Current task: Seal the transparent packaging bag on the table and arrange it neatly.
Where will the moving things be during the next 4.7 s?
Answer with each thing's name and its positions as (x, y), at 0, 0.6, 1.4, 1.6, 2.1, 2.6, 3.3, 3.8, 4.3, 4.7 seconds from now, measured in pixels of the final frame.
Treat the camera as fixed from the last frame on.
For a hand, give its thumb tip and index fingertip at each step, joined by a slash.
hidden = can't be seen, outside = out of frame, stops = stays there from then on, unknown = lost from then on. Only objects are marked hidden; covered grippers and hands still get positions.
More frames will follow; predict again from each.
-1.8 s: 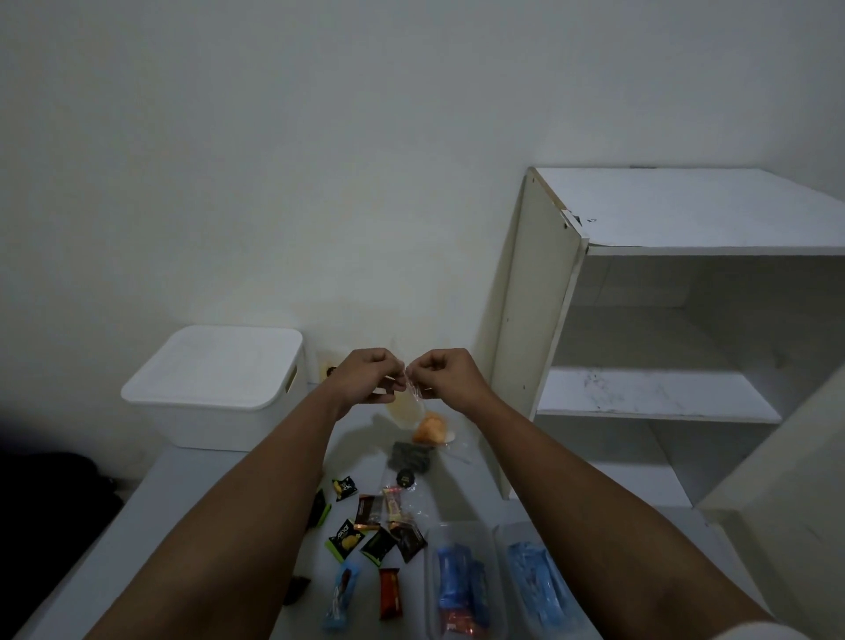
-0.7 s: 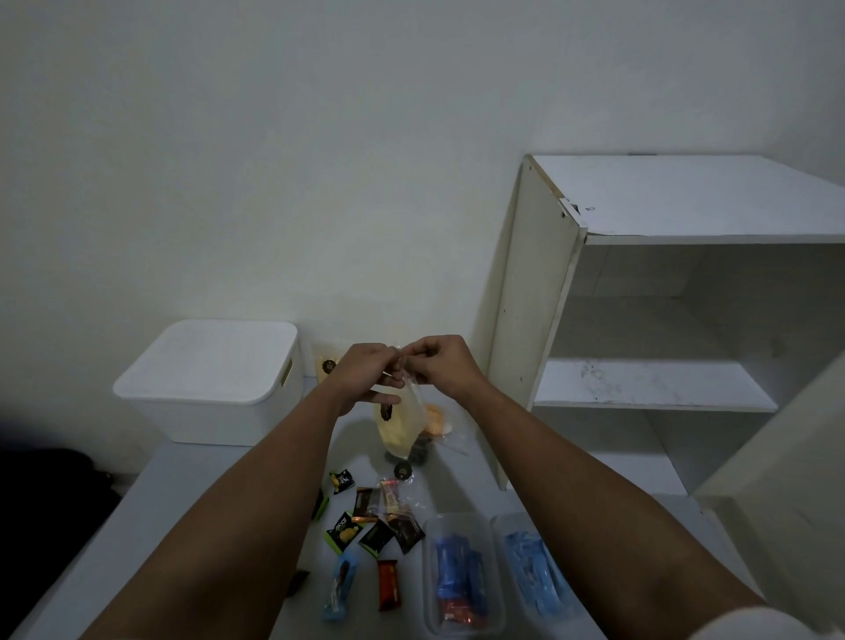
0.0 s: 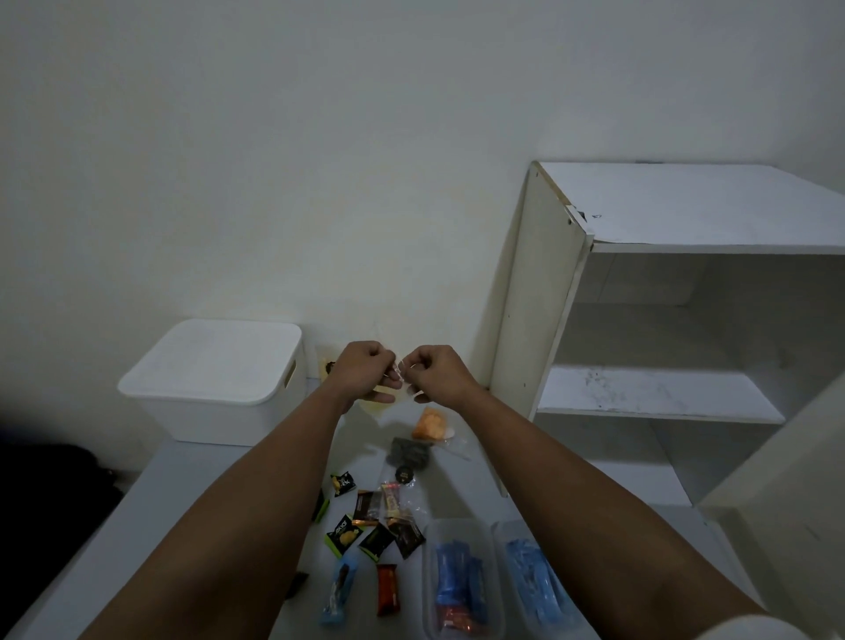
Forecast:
clear bag of yellow snacks: (385, 393) (360, 378) (373, 384) (372, 375) (372, 374) (370, 368) stops
clear bag of dark snacks: (407, 467) (407, 467) (407, 467) (407, 467) (407, 467) (407, 467) (407, 470) (417, 438) (389, 459) (364, 445)
left hand: (387, 358)/(392, 370) (350, 346)/(352, 346) (348, 363)/(352, 369) (350, 355)/(353, 359) (349, 358)/(350, 361) (343, 364)/(348, 369) (393, 453)/(385, 462) (398, 400)/(393, 403) (374, 425)/(368, 408) (351, 412)/(356, 394)
right hand: (405, 371)/(404, 374) (405, 353)/(398, 358) (395, 350)/(392, 356) (392, 342)/(392, 347) (388, 350)/(391, 362) (403, 364)/(416, 361) (415, 474)/(427, 466) (428, 441)/(425, 441) (404, 426)/(408, 453) (376, 426)/(381, 438)

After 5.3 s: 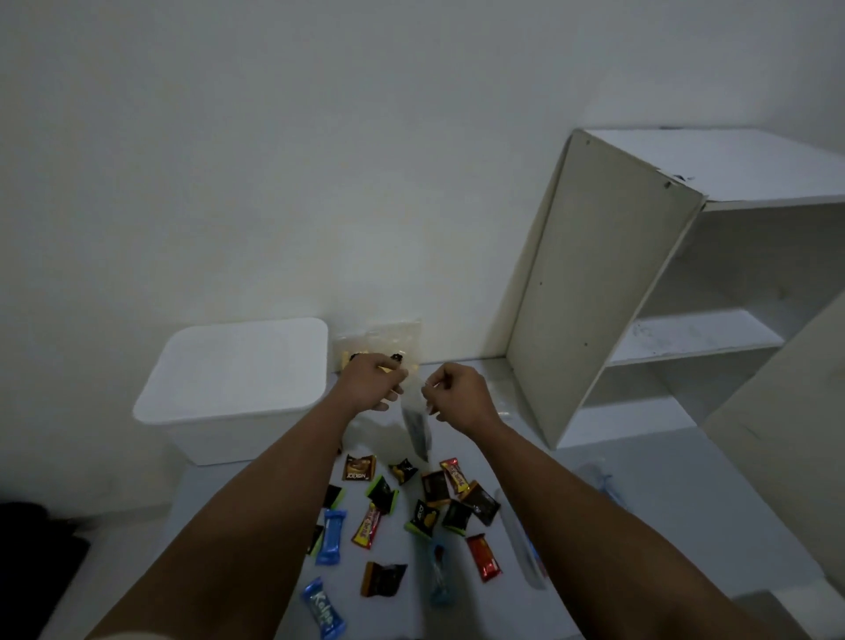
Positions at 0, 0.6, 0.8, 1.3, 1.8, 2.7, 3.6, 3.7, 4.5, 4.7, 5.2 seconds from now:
clear bag of dark snacks: (416, 420) (411, 406) (425, 406) (422, 386) (399, 378) (397, 401) (408, 400) (405, 398) (417, 389) (405, 404) (407, 404)
left hand: (404, 370)/(400, 374) (409, 371)/(414, 377) (412, 354)/(413, 370) (395, 337)/(399, 345) (399, 338)/(398, 346) (405, 345)/(401, 357) (403, 353)/(404, 369) (401, 353)/(401, 368) (389, 343)/(401, 355) (390, 352)/(396, 366) (402, 352)/(403, 368)
right hand: (429, 390)/(433, 394) (424, 372)/(427, 375) (440, 368)/(441, 373) (441, 350)/(444, 356) (428, 352)/(430, 354) (419, 356)/(422, 363) (430, 361)/(434, 368) (431, 362)/(435, 367) (446, 353)/(438, 357) (440, 366)/(439, 372) (421, 364)/(426, 372)

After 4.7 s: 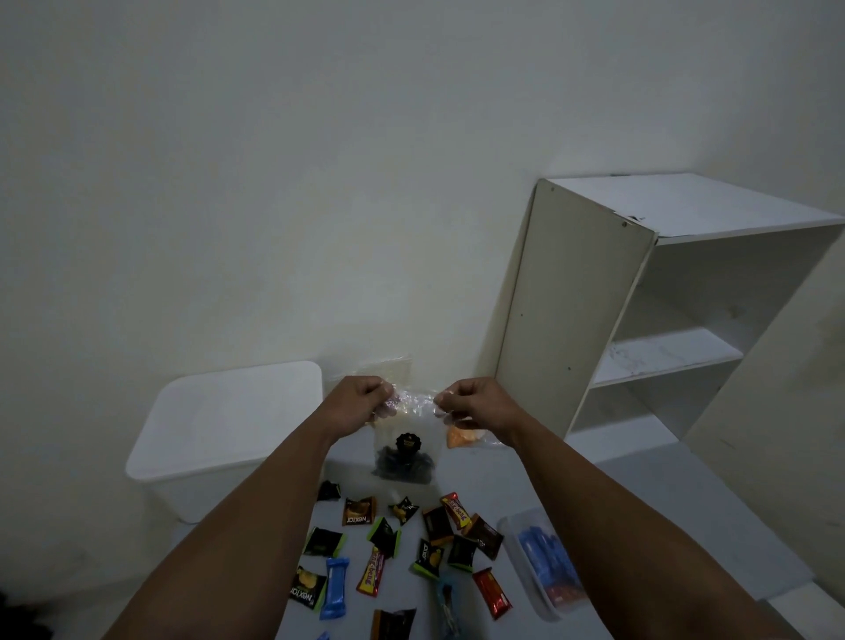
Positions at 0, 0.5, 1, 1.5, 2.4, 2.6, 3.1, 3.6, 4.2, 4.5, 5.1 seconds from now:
clear bag of dark snacks: (407, 438) (408, 438) (401, 435) (402, 441) (419, 441) (402, 441) (414, 447) (414, 448) (402, 439) (423, 443) (456, 394)
left hand: (389, 388)/(396, 401) (401, 387)/(403, 402) (386, 380)/(389, 394) (391, 375)/(381, 394) (400, 402)/(408, 406) (408, 398)/(414, 408) (399, 403)/(408, 418) (398, 393)/(404, 412) (407, 395)/(396, 387) (418, 394)/(421, 398) (433, 365)/(436, 373)
right hand: (439, 398)/(438, 405) (420, 397)/(425, 405) (419, 401)/(428, 414) (409, 395)/(410, 402) (405, 399)/(405, 400) (414, 399)/(415, 407) (417, 411)/(418, 422) (421, 409)/(417, 415) (424, 423)/(421, 427) (455, 413)/(453, 419) (478, 375)/(476, 379)

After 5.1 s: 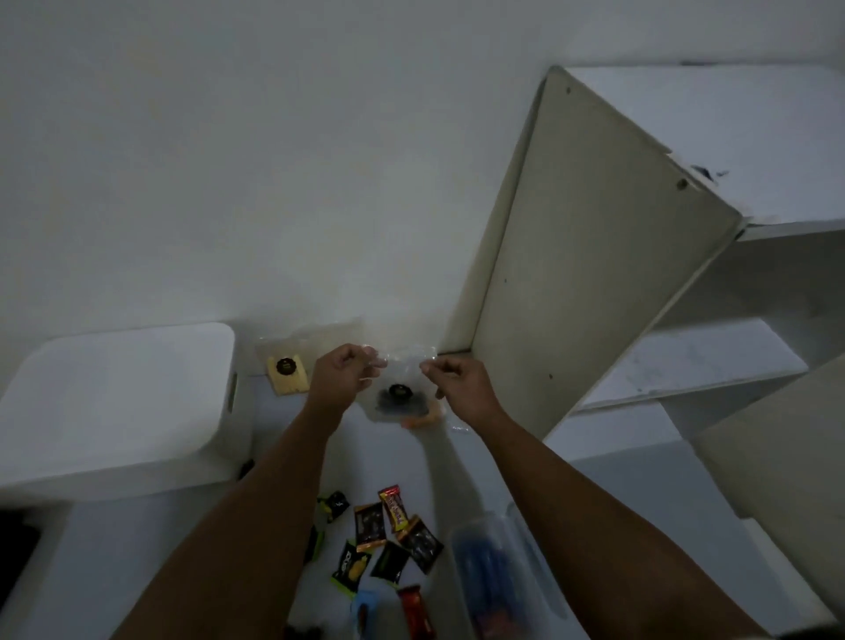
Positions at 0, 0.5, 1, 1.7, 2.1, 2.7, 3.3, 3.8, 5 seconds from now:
clear bag of dark snacks: (400, 387) (391, 345) (381, 342) stops
clear bag of orange snacks: (428, 416) (428, 416) (428, 416) (432, 435) (383, 453) (318, 459) (309, 457) stops
left hand: (369, 352)/(375, 360) (371, 348)/(372, 348) (386, 381)/(378, 382) (428, 432)/(411, 435) (375, 472)/(353, 482) (274, 471)/(273, 482) (270, 466)/(271, 482) (256, 464)/(251, 486) (241, 442)/(256, 455)
right hand: (428, 368)/(427, 371) (412, 330)/(409, 333) (435, 390)/(449, 362) (433, 418)/(438, 419) (370, 442)/(377, 442) (290, 471)/(290, 466) (284, 468)/(285, 468) (318, 461)/(301, 471) (293, 455)/(302, 462)

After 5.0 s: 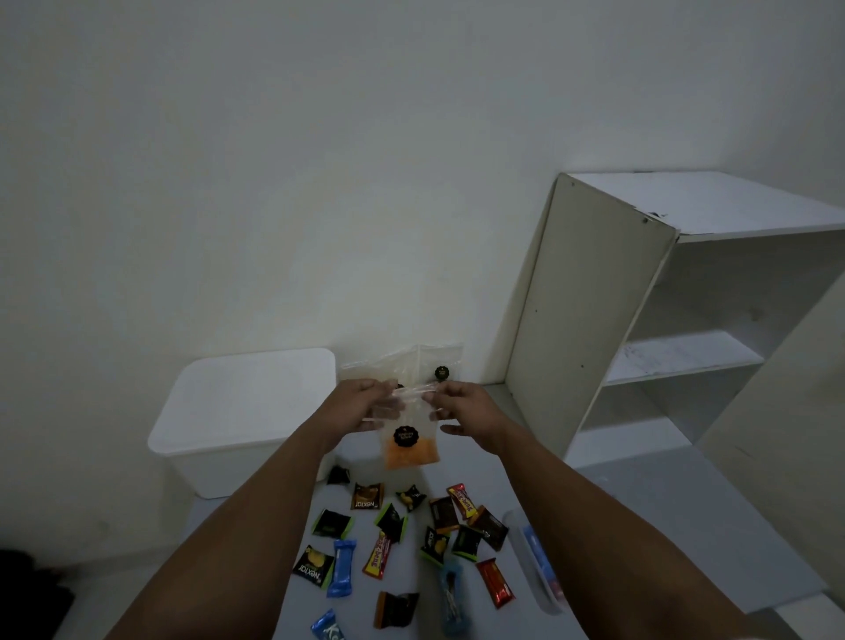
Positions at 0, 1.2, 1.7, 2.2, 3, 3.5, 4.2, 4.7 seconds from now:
clear bag of orange snacks: (409, 430) (405, 427) (390, 421) (394, 425) (403, 420) (415, 423) (423, 439) (433, 438)
left hand: (395, 384)/(399, 399) (391, 382)/(390, 394) (391, 376)/(394, 389) (396, 381)/(399, 392) (395, 381)/(403, 390) (393, 381)/(406, 394) (402, 389)/(415, 403) (405, 396)/(416, 408)
right hand: (425, 397)/(430, 403) (404, 388)/(408, 396) (406, 382)/(410, 388) (414, 387)/(417, 393) (426, 384)/(434, 395) (428, 388)/(430, 395) (426, 398)/(432, 408) (448, 396)/(452, 415)

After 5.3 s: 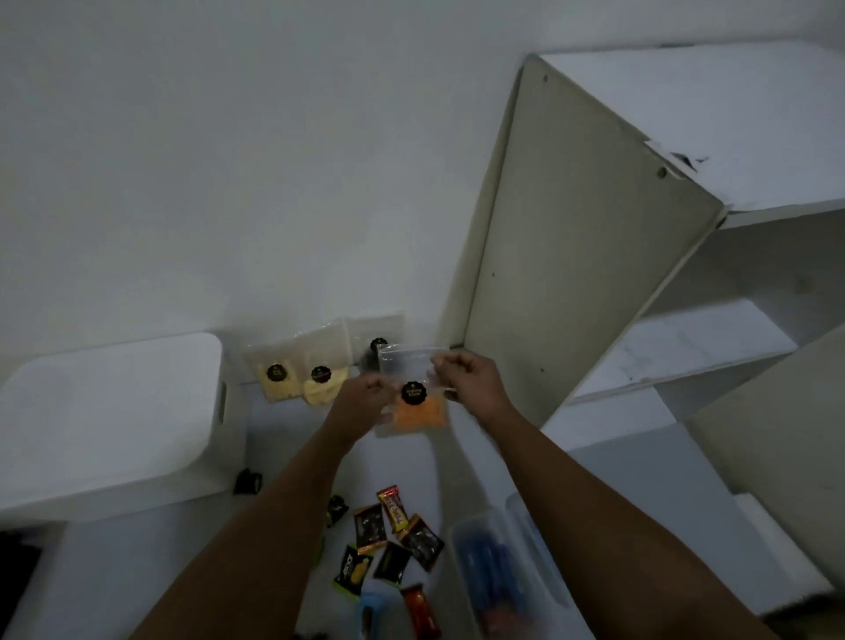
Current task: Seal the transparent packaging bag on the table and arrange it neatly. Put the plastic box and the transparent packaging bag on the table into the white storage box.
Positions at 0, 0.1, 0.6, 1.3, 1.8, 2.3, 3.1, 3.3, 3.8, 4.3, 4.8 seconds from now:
clear bag of orange snacks: (415, 391) (425, 374) (432, 347) stops
clear plastic box of light blue packets: (539, 554) (539, 554) (539, 554) (539, 554) (539, 554) (539, 554) (539, 554) (539, 554) (539, 554) (563, 542) (566, 544)
left hand: (398, 386)/(400, 391) (411, 374)/(415, 375) (417, 344)/(416, 350) (415, 350)/(408, 344) (396, 377)/(394, 376) (356, 464)/(352, 459) (350, 594)/(348, 585) (388, 592)/(387, 589) (475, 595)/(448, 580) (477, 596)/(465, 594) (479, 591)/(455, 581)
right hand: (439, 362)/(435, 363) (449, 352)/(446, 348) (457, 336)/(451, 335) (449, 345)/(450, 346) (437, 373)/(449, 368) (420, 443)/(435, 431) (464, 577)/(484, 551) (501, 572)/(517, 549) (588, 544)/(595, 523) (594, 548)/(604, 521) (612, 547)/(605, 544)

